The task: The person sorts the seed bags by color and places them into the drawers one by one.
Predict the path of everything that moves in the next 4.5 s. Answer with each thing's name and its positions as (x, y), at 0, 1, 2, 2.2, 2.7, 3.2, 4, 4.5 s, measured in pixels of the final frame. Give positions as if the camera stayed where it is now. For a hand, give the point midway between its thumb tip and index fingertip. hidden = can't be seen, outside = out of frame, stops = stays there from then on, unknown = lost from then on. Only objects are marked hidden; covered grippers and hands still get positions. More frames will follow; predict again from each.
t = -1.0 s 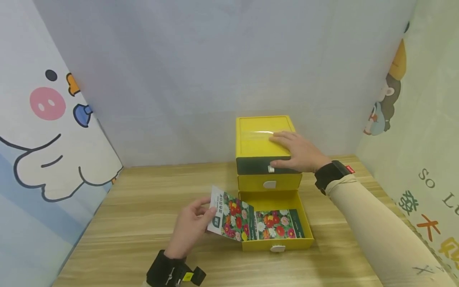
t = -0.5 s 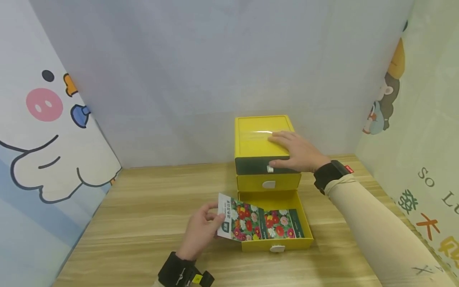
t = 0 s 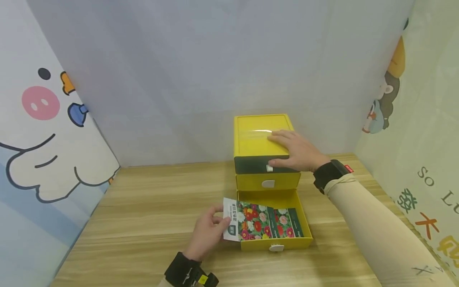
flower seed packet: (248, 221) (259, 220) (271, 218) stops
yellow drawer with white handle: (275, 226) (275, 226) (275, 226) (275, 226) (275, 225) (275, 225) (272, 213) (270, 207)
left hand: (226, 208) (231, 216) (259, 237) (272, 245) (274, 244) (274, 242) (270, 223) (267, 214)

